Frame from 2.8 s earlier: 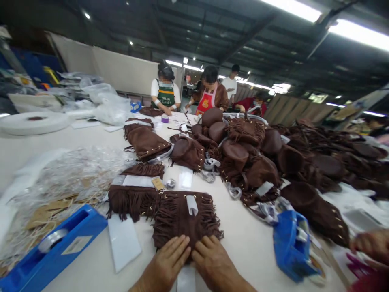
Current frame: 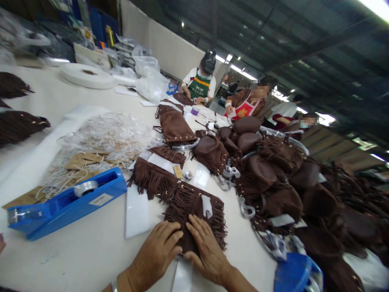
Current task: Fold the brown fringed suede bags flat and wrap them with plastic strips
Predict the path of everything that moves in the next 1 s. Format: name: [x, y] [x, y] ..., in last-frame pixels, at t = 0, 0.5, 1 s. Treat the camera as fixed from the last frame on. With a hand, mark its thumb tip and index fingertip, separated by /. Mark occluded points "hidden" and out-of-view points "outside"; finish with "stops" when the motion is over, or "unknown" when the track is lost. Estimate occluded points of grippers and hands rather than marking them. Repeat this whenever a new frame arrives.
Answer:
left hand: [176, 245]/[183, 233] [180, 213]/[185, 193] unknown

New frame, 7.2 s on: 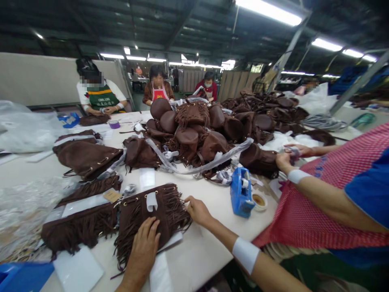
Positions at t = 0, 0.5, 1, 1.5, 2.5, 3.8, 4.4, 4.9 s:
brown fringed suede bag with gold eyelets: [151, 221] [151, 217] [154, 215] [152, 216] [157, 212] [153, 216] [153, 217] [155, 214]
left hand: [157, 231]/[158, 221] [156, 236]/[166, 223] [178, 226]/[171, 226] [172, 222]/[171, 216] [173, 229]/[187, 213] [176, 229]/[179, 208] [179, 231]/[173, 207] [173, 225]/[168, 205]
right hand: [189, 207]/[185, 201] [187, 216]/[183, 214] [180, 205]/[181, 192] [195, 206]/[194, 201] [175, 184]/[176, 180] [184, 221]/[183, 203] [179, 223]/[176, 214] [180, 214]/[177, 208]

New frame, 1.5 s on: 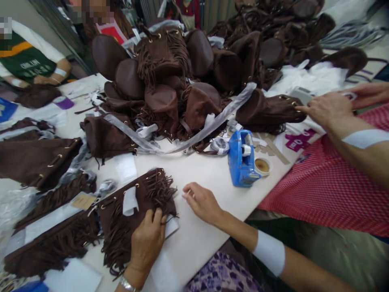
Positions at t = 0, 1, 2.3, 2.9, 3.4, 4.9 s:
brown fringed suede bag with gold eyelets: [135, 219] [138, 216] [133, 223] [133, 226] [134, 222] [135, 223]
left hand: [162, 217]/[160, 211] [165, 223]/[178, 205] [168, 224]/[165, 204] [171, 226]/[156, 206] [162, 223]/[150, 206] [145, 258]/[142, 238]
right hand: [184, 196]/[183, 190] [156, 174]/[158, 167] [173, 220]/[168, 199] [167, 224]/[161, 215] [166, 212]/[162, 205] [154, 257]/[140, 239]

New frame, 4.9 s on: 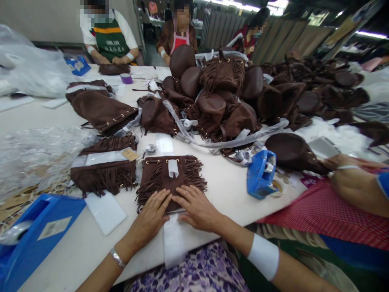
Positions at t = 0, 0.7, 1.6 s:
right hand: [180, 213]/[174, 195] [180, 207]/[173, 202] [172, 178]/[161, 171]

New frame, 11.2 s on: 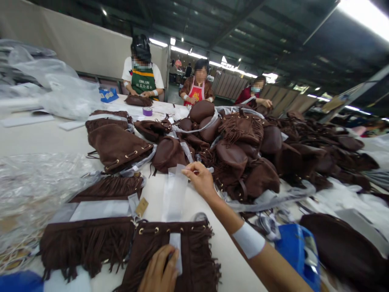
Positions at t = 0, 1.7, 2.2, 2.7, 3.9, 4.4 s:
brown fringed suede bag with gold eyelets: [173, 260] hidden hidden [172, 266] [169, 275] [167, 282]
translucent plastic strip: [175, 191] hidden hidden [178, 260] [176, 269] [177, 275]
right hand: [184, 171]/[187, 175] [293, 150]/[292, 148] unknown

